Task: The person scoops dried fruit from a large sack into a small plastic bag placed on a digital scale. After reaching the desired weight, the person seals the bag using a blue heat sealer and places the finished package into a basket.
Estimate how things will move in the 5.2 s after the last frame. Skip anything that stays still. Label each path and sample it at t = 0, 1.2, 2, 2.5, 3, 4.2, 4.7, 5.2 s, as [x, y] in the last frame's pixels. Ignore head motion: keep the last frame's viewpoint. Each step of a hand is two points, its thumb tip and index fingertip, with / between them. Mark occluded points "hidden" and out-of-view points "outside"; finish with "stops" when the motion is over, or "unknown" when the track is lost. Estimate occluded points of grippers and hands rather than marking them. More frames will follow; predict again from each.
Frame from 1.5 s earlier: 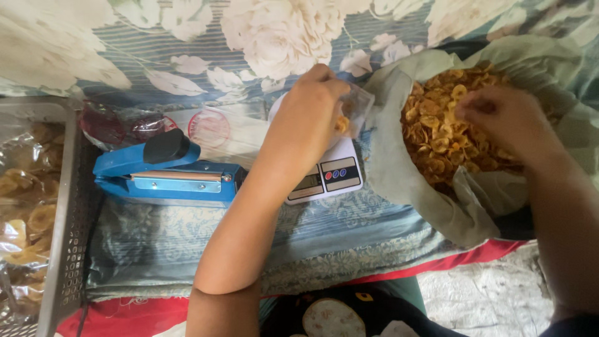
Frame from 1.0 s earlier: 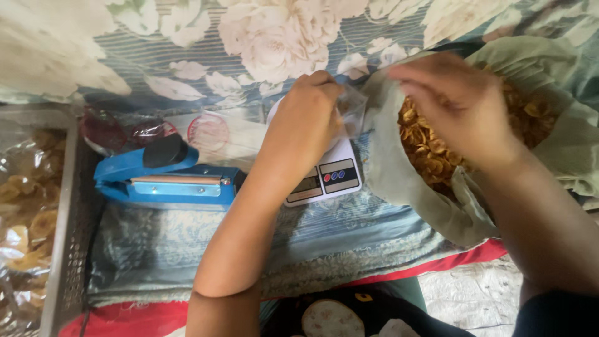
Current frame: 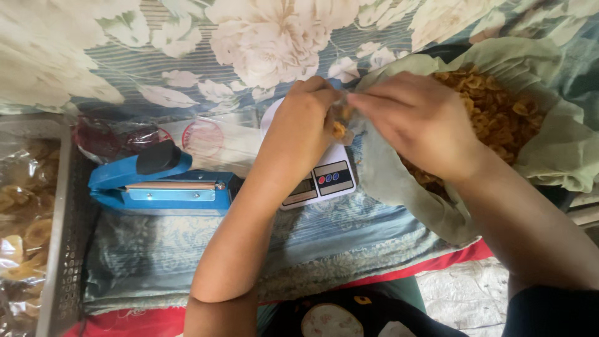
small clear plastic bag of banana chips: [341, 122] [335, 126] [325, 117] [326, 118] [331, 119] [340, 125] [317, 116] [334, 123]
left hand: [335, 125]/[343, 102] [327, 126]/[335, 110] [307, 112]/[319, 93] [307, 115]/[320, 93] [324, 130]/[327, 100] [327, 130]/[337, 107] [296, 109]/[310, 89] [330, 136]/[331, 112]
right hand: [370, 112]/[357, 97] [382, 117]/[375, 102] [447, 114]/[445, 102] [431, 129]/[424, 116] [435, 130]/[433, 122] [400, 118]/[393, 104] [434, 101]/[432, 91] [440, 92]/[436, 81]

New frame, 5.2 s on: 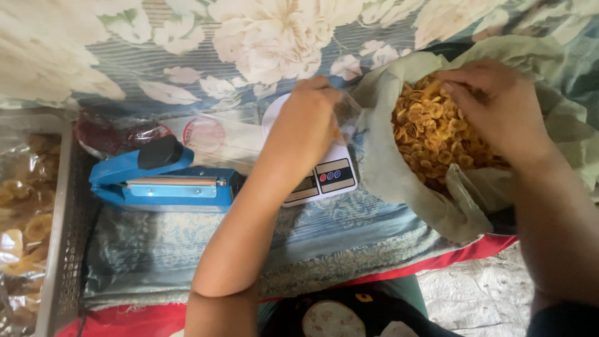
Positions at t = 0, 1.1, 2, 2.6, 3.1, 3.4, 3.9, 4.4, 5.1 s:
left hand: [338, 132]/[340, 107] [337, 125]/[341, 99] [319, 112]/[330, 92] [320, 115]/[333, 92] [316, 107]/[331, 89] [313, 109]/[329, 91] [318, 109]/[332, 89] [334, 117]/[340, 102] [325, 117]/[338, 95]
right hand: [449, 91]/[446, 79] [458, 101]/[454, 87] [448, 100]/[450, 93] [405, 94]/[404, 75] [424, 156]/[437, 121] [469, 119]/[469, 108] [453, 154]/[456, 139] [452, 148]/[455, 135] [398, 106]/[394, 96]

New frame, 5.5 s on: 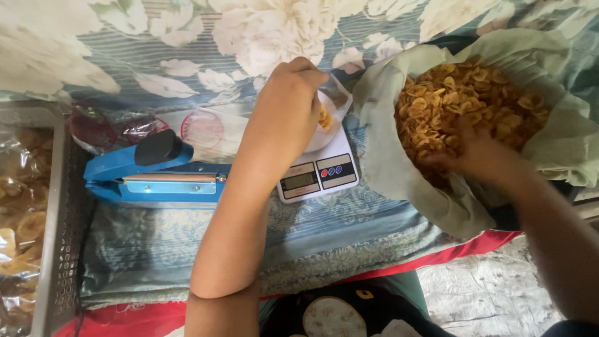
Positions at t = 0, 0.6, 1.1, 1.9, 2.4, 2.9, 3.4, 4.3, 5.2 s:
small clear plastic bag of banana chips: [330, 109] [339, 110] [338, 108] [340, 109] [339, 109] [318, 108] [334, 87] [361, 67] [286, 79]
left hand: [310, 97]/[327, 78] [314, 104]/[332, 84] [314, 103]/[331, 81] [314, 103]/[330, 83] [314, 102]/[331, 80] [311, 105]/[325, 87] [281, 25]/outside [330, 59]/[339, 29] [254, 27]/[249, 6]
right hand: [432, 157]/[465, 109] [475, 101]/[471, 87] [437, 127]/[436, 116] [431, 77]/[426, 62] [432, 99]/[441, 89] [360, 120]/[335, 106] [382, 65]/[386, 63] [417, 13]/[412, 6] [331, 90]/[322, 89]

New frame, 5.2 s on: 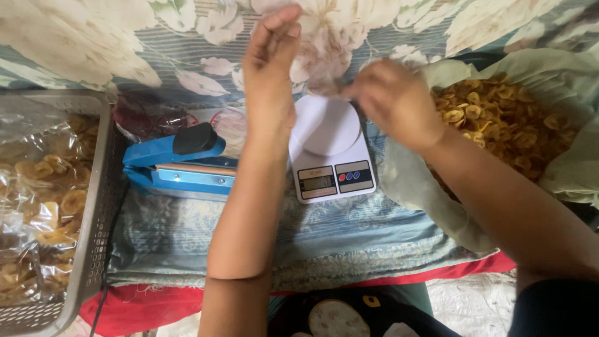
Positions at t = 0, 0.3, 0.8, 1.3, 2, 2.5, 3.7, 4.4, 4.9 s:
small clear plastic bag of banana chips: [326, 80] [331, 117] [331, 117] [332, 112] [354, 105] [348, 109] [348, 110] [342, 115] [346, 133]
left hand: [295, 34]/[293, 15] [299, 47]/[309, 32] [338, 86]/[343, 72] [358, 157]/[358, 153] [344, 100]/[354, 95] [335, 100]/[352, 91] [333, 97]/[352, 81] [329, 104]/[346, 88] [344, 132]/[348, 138]
right hand: [359, 97]/[351, 95] [367, 159]/[358, 154] [432, 143]/[430, 134] [481, 148]/[478, 134] [424, 125]/[429, 112] [440, 90]/[440, 80] [442, 108]/[445, 100] [358, 112]/[361, 98] [422, 103]/[420, 95]

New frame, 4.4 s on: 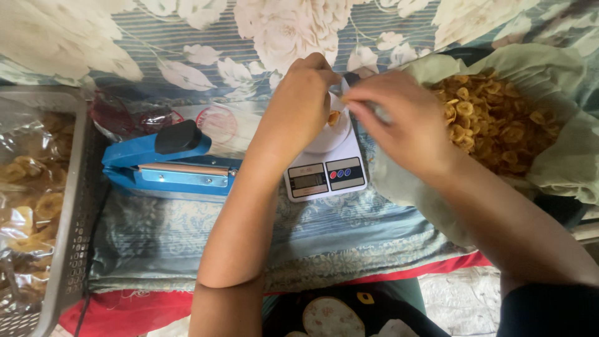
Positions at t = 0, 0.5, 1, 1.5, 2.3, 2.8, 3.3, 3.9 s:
small clear plastic bag of banana chips: [336, 110] [340, 129] [331, 121] [331, 121] [397, 138] [367, 63] [356, 49] [343, 58]
left hand: [322, 98]/[340, 81] [337, 128]/[342, 134] [323, 104]/[329, 94] [323, 115]/[328, 92] [353, 68]/[365, 49] [339, 37]/[352, 37] [333, 34]/[332, 10] [325, 26]/[337, 31]
right hand: [352, 108]/[356, 93] [420, 97]/[418, 88] [448, 107]/[450, 96] [383, 169]/[375, 155] [421, 96]/[412, 85] [437, 20]/outside [390, 26]/[390, 21] [381, 32]/[375, 23]

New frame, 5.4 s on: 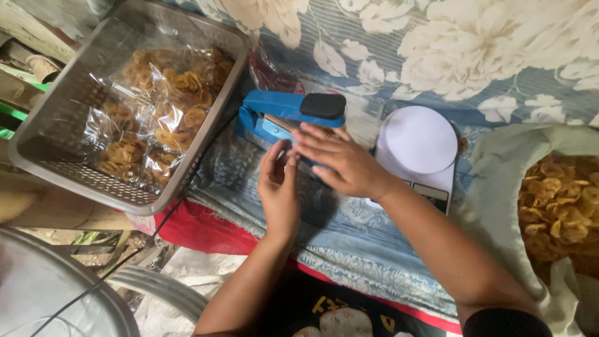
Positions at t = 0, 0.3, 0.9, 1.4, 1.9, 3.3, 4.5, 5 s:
small clear plastic bag of banana chips: [296, 154] [294, 151] [293, 148] [301, 116] [306, 115] [303, 149] [298, 152] [302, 115]
blue heat sealer: [285, 122] [285, 122] [289, 134] stops
right hand: [314, 169]/[295, 144] [297, 155]/[284, 121] [319, 128]/[305, 100] [323, 153]/[315, 130] [328, 150]/[320, 132] [325, 136]/[313, 117] [320, 131]/[308, 111] [320, 144]/[309, 122]

